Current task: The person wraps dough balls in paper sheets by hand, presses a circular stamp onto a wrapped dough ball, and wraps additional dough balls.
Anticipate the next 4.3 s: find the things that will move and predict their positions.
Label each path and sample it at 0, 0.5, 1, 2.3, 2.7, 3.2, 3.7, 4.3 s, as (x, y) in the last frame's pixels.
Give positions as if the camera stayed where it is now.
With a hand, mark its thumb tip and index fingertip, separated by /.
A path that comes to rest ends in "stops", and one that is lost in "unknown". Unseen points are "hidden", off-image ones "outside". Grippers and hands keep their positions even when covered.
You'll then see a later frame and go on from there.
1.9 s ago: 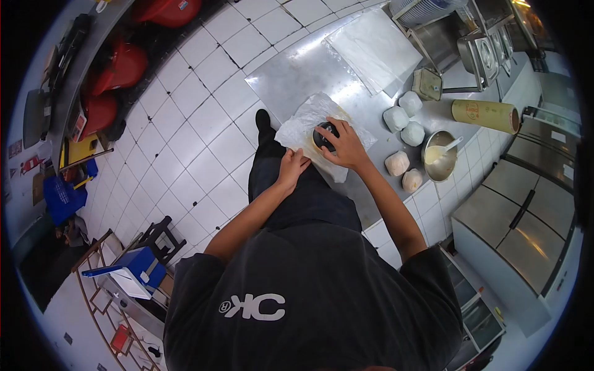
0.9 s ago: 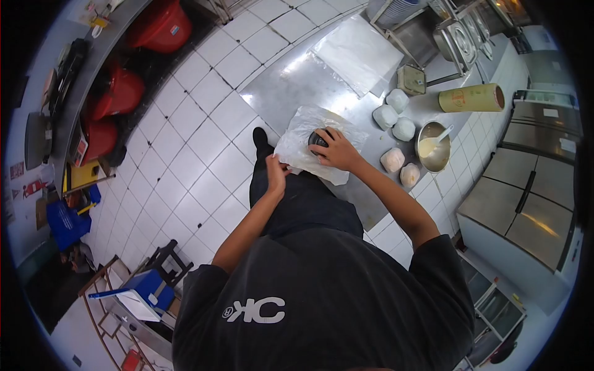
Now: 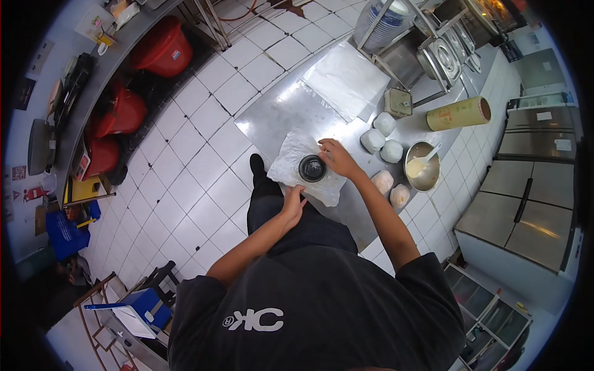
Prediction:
left hand: (304, 188)/(297, 182) (291, 189)/(285, 178) (269, 183)/(261, 175) (303, 132)/(311, 115) (313, 141)/(317, 137) (296, 152)/(300, 153) (298, 142)/(308, 132) (297, 151)/(301, 150)
right hand: (320, 155)/(323, 151) (294, 150)/(299, 127) (296, 171)/(296, 149) (346, 141)/(349, 131) (340, 161)/(343, 156) (336, 183)/(335, 177) (346, 173)/(352, 160) (339, 175)/(339, 171)

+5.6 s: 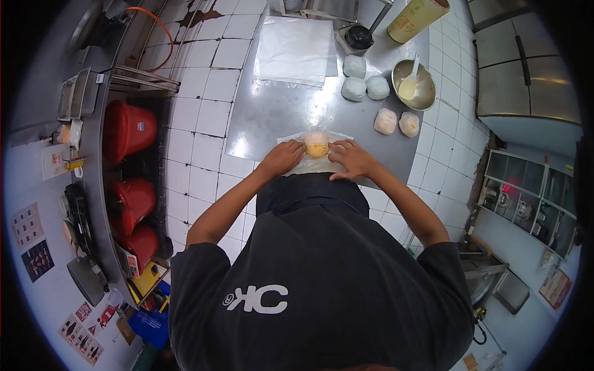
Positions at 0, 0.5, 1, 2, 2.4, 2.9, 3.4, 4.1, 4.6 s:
white paper sheet: (316, 153) (317, 144) (315, 143) (317, 149) (316, 146) (315, 141) (314, 141) (318, 132) (312, 128)
yellow dough ball: (316, 146) (317, 144) (315, 142) (317, 149) (316, 147) (314, 141) (314, 141) (318, 132) (312, 129)
left hand: (302, 158)/(303, 149) (306, 152)/(300, 145) (301, 140)/(296, 134) (298, 158)/(302, 148) (296, 156)/(301, 147) (301, 142)/(301, 138) (301, 131)/(303, 129) (300, 119)/(312, 124) (290, 115)/(311, 117)
right hand: (332, 173)/(331, 157) (330, 145)/(333, 146) (328, 141)/(332, 137) (333, 156)/(329, 148) (333, 154)/(330, 148) (327, 140)/(328, 133) (325, 139)/(325, 136) (332, 128)/(333, 127) (328, 118)/(326, 117)

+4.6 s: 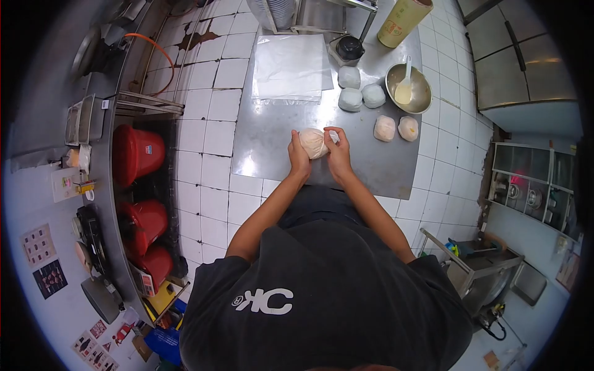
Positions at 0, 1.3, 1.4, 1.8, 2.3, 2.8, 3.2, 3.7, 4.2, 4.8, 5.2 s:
white paper sheet: (313, 143) (378, 153) stops
yellow dough ball: (313, 143) (378, 153) stops
yellow dough ball: (408, 128) (408, 128) (408, 128) (408, 128) (401, 164) (345, 162) (302, 150) (307, 153) (308, 156) (304, 154) (301, 155)
white paper sheet: (408, 128) (408, 128) (408, 128) (408, 128) (401, 164) (345, 162) (302, 150) (307, 153) (308, 156) (304, 150) (299, 151)
left hand: (290, 131)/(310, 132) (380, 168)/(382, 149) (381, 167)/(384, 149) (397, 136)/(399, 129) (379, 177)/(378, 180) (345, 151)/(346, 158) (285, 141)/(305, 138) (297, 142)/(297, 140) (288, 152)/(285, 150) (287, 154)/(282, 145) (282, 143)/(279, 140)
right hand: (325, 132)/(324, 131) (384, 151)/(394, 148) (387, 154)/(393, 149) (410, 136)/(418, 120) (397, 173)/(405, 156) (343, 172)/(352, 148) (310, 146)/(310, 146) (316, 146)/(319, 145) (336, 150)/(340, 146) (324, 136)/(326, 134) (314, 145)/(308, 135)

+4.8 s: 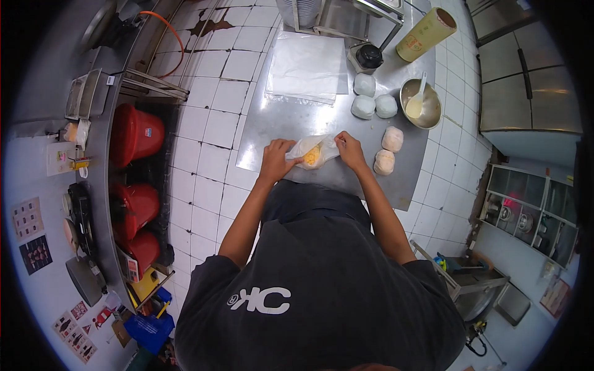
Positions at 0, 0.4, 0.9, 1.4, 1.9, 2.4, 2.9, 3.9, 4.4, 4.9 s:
white paper sheet: (313, 151) (308, 152) (308, 154) (324, 140) (306, 154) (307, 155) (305, 148) (308, 156) (312, 163) (313, 165)
left hand: (296, 154)/(292, 143) (292, 142)/(289, 139) (293, 133)/(299, 126) (311, 146)/(321, 137) (295, 169)/(297, 149) (291, 159)/(285, 142) (280, 155)/(283, 141) (281, 192)/(278, 191) (289, 158)/(290, 151) (291, 175)/(292, 172)
right hand: (335, 140)/(337, 138) (325, 148)/(320, 137) (331, 159)/(334, 151) (307, 151)/(312, 143) (325, 146)/(319, 136) (326, 149)/(325, 140) (328, 137)/(322, 133) (341, 164)/(338, 160) (321, 137)/(318, 134) (335, 159)/(330, 157)

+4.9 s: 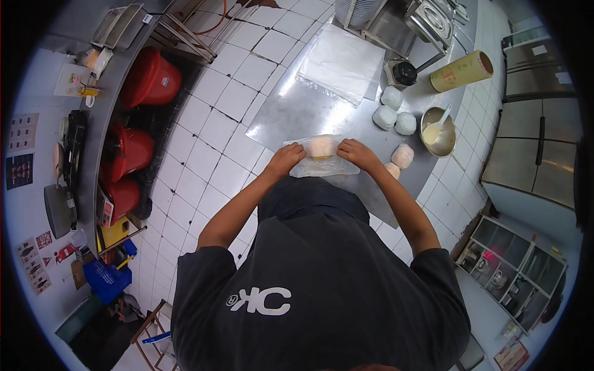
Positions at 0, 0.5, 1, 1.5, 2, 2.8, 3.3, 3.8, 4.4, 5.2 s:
yellow dough ball: (321, 148) (321, 148) (322, 145) (319, 143) (320, 143) (319, 147) (319, 144) (319, 141) (328, 137) (335, 144)
white paper sheet: (322, 156) (321, 153) (320, 146) (319, 143) (320, 143) (319, 148) (319, 144) (319, 141) (327, 137) (333, 144)
left hand: (298, 158)/(300, 156) (312, 172)/(306, 160) (305, 153)/(300, 151) (307, 141)/(304, 136) (304, 141)/(304, 133) (298, 154)/(304, 144) (302, 145)/(303, 141) (308, 138)/(308, 137) (320, 129)/(319, 121) (327, 123)/(338, 137)
right hand: (345, 157)/(341, 153) (341, 168)/(339, 162) (340, 145)/(343, 145) (335, 142)/(337, 137) (333, 144)/(335, 137) (339, 156)/(334, 146) (335, 145)/(334, 142) (331, 139)/(331, 136) (338, 140)/(341, 135) (345, 150)/(348, 143)

